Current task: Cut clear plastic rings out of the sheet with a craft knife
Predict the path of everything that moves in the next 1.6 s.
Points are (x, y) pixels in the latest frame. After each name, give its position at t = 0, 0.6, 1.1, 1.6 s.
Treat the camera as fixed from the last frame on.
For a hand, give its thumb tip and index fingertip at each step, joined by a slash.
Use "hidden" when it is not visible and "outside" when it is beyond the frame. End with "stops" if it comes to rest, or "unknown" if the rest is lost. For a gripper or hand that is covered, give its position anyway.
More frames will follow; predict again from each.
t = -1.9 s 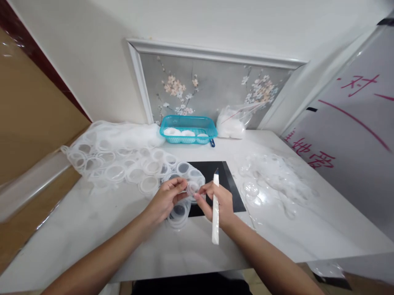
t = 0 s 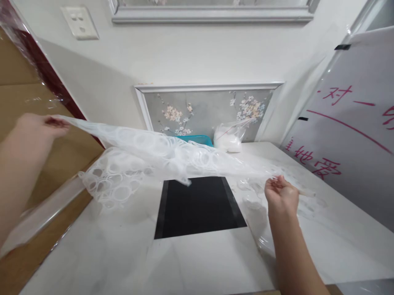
white craft knife: (295, 191) (293, 179) (262, 222) (321, 202)
translucent plastic ring sheet: (197, 162) (231, 179) (217, 197) (208, 217)
right hand: (275, 177)/(287, 180) (279, 169)/(290, 177) (231, 214)/(251, 215) (273, 166)/(295, 181)

